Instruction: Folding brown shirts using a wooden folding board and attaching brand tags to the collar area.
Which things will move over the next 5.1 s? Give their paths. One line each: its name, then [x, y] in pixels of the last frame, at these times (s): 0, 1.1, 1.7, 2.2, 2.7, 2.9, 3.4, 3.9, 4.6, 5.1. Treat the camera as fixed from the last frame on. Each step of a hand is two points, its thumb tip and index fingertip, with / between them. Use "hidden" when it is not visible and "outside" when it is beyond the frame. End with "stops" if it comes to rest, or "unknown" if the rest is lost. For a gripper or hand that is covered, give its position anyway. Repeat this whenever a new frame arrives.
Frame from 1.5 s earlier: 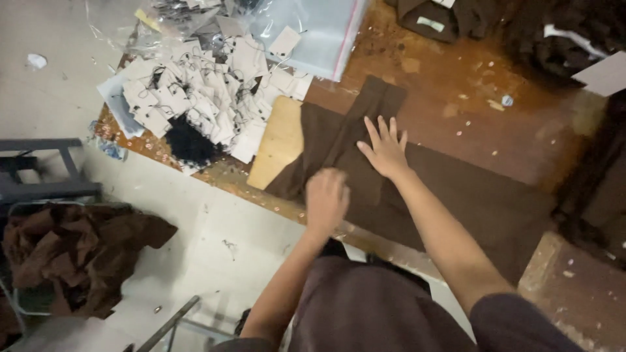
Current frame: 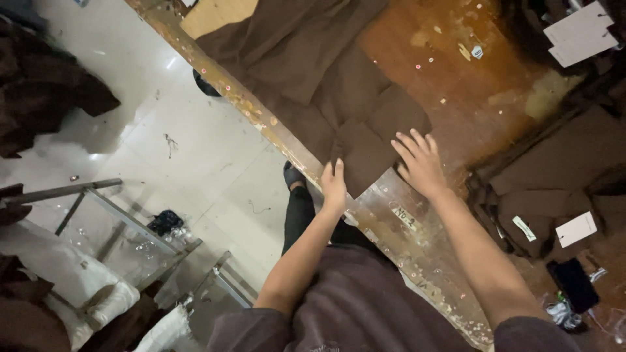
brown button-up shirt: [328, 88] [280, 33] [293, 62] [300, 73] [306, 63] [301, 54] [298, 38] stops
wooden folding board: [220, 15] [237, 2] [332, 124] [363, 123] [454, 163] [484, 118] [430, 51] stops
left hand: [339, 159]/[333, 157] [196, 27]/[193, 41] [251, 121]/[254, 107] [268, 120]/[259, 113] [235, 44]/[217, 39] [235, 14]/outside outside outside outside outside
right hand: [404, 164]/[393, 143] outside [327, 41]/[319, 21] [335, 137]/[333, 143] [507, 198]/[505, 201] [521, 160]/[527, 156] [285, 6]/outside [283, 3]/outside [285, 13]/outside [288, 5]/outside

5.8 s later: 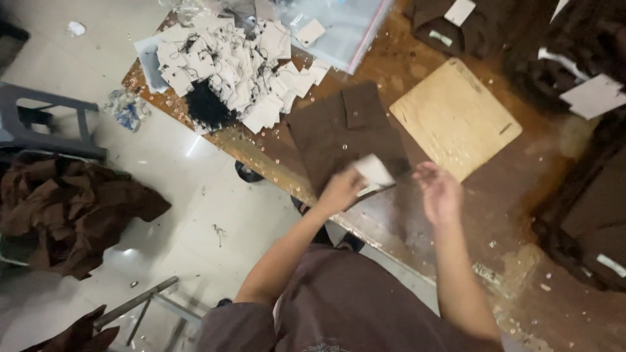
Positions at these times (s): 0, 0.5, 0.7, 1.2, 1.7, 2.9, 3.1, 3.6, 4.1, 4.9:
brown button-up shirt: [345, 140] [345, 145] [345, 148] [349, 154] stops
white paper brand tag: [374, 172] [400, 217] [396, 217] [399, 215] hidden hidden hidden hidden hidden hidden
left hand: [356, 175]/[356, 162] [360, 191]/[361, 192] [370, 194]/[370, 193] [355, 178]/[357, 177] [353, 185]/[351, 173] [366, 206]/[374, 192] stops
right hand: [432, 171]/[428, 173] [367, 199]/[367, 197] [368, 198]/[365, 198] [368, 212]/[373, 200] [382, 220]/[382, 212] [370, 200]/[368, 199] stops

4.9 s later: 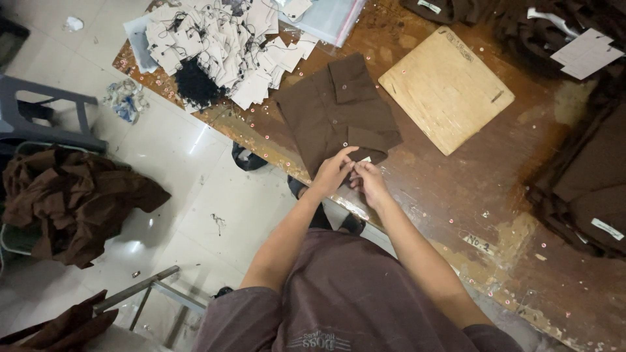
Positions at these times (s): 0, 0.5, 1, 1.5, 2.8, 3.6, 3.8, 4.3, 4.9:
brown button-up shirt: [335, 115] [338, 119] [334, 101] [350, 112] outside outside stops
white paper brand tag: hidden [358, 183] [346, 120] [351, 131] outside outside stops
left hand: [353, 165]/[359, 151] [353, 167]/[353, 157] [335, 161]/[337, 149] [321, 139]/[301, 130] outside [519, 200]/[512, 180] [387, 253]/[377, 235] outside outside
right hand: [356, 166]/[354, 167] [358, 174]/[367, 166] [365, 125]/[375, 102] [371, 158]/[380, 147] outside [562, 189]/[566, 180] [397, 258]/[387, 235] outside outside

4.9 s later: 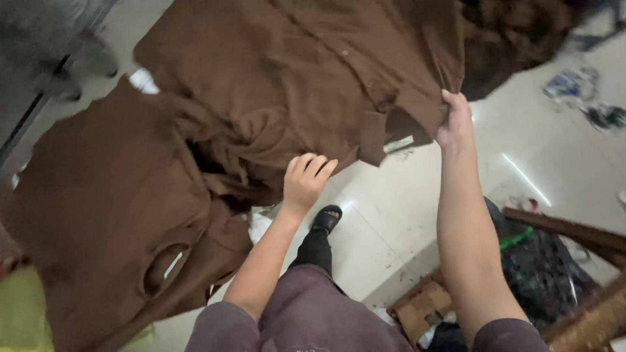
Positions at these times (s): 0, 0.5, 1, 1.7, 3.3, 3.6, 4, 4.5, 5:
brown button-up shirt: [323, 73] [606, 316] outside outside outside stops
left hand: [330, 166]/[335, 164] outside outside outside outside outside outside outside [583, 343]/[589, 338]
right hand: [440, 94]/[444, 92] outside outside outside unknown

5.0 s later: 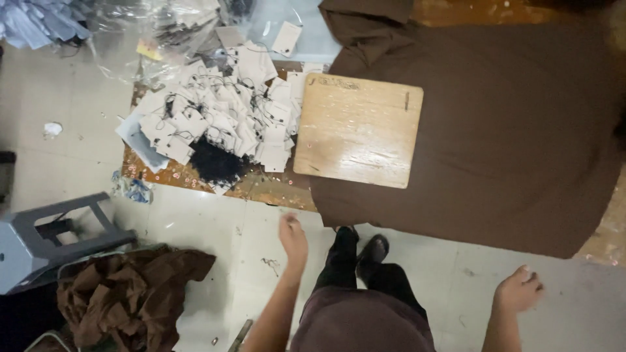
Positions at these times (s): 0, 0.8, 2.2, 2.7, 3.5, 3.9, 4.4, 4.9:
brown button-up shirt: [460, 132] [511, 159] [515, 85] [506, 70] [484, 126] [476, 131] [485, 139] [475, 139]
left hand: [296, 215]/[289, 204] [364, 139]/[349, 117] [369, 132]/[364, 128] [371, 12]/[363, 16] [363, 143]/[362, 125] [368, 160]/[365, 134] [376, 151]/[372, 136] [370, 146]/[362, 141]
right hand: [520, 265]/[529, 268] [586, 215]/[601, 223] [601, 164]/[583, 138] [576, 26]/outside [390, 55]/[408, 57] [501, 128]/[511, 131] [438, 57]/[459, 54] [437, 71]/[451, 81]

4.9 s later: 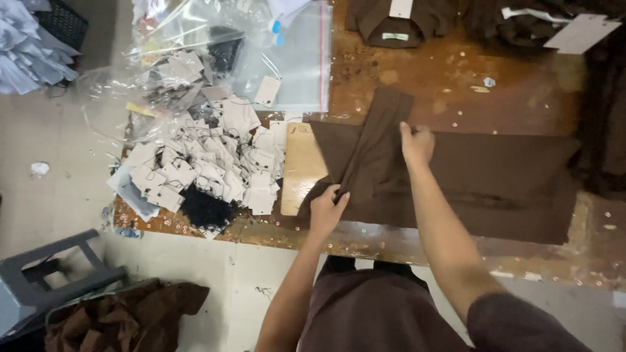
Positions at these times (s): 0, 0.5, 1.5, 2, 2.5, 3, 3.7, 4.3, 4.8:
wooden folding board: [301, 166] [301, 166] [301, 166] [301, 166] [301, 166] [301, 166] [301, 166] [303, 164] [430, 212]
brown button-up shirt: [440, 184] [450, 181] [444, 177] [444, 177] [442, 192] [411, 188] [383, 184] [344, 180] [382, 194]
left hand: [346, 196]/[339, 190] [349, 187]/[362, 176] [397, 203]/[394, 181] [492, 203]/[483, 180] [584, 260]/[563, 221] [492, 227]/[479, 229] [424, 226]/[421, 227] [314, 217]/[304, 222] [380, 261]/[382, 254]
right hand: [402, 123]/[416, 129] [389, 259]/[372, 248] [387, 142]/[396, 125] [567, 164]/[571, 152] [549, 171]/[558, 147] [526, 158]/[518, 149] [409, 186]/[405, 181] [344, 147]/[348, 132] [422, 170]/[410, 170]

